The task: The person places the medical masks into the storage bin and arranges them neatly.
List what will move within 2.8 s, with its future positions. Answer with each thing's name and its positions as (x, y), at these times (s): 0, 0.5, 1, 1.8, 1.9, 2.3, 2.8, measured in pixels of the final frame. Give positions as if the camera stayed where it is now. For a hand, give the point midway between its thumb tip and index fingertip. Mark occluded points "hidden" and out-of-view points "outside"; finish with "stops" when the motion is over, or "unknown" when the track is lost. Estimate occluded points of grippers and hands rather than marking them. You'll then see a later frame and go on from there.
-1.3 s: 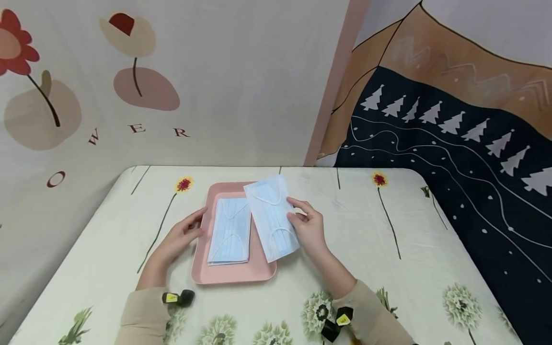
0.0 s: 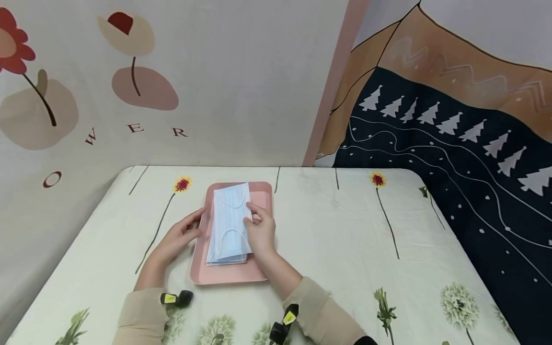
right hand: (237, 211) (235, 215) (235, 221) (234, 225) (234, 225) (234, 224) (240, 219)

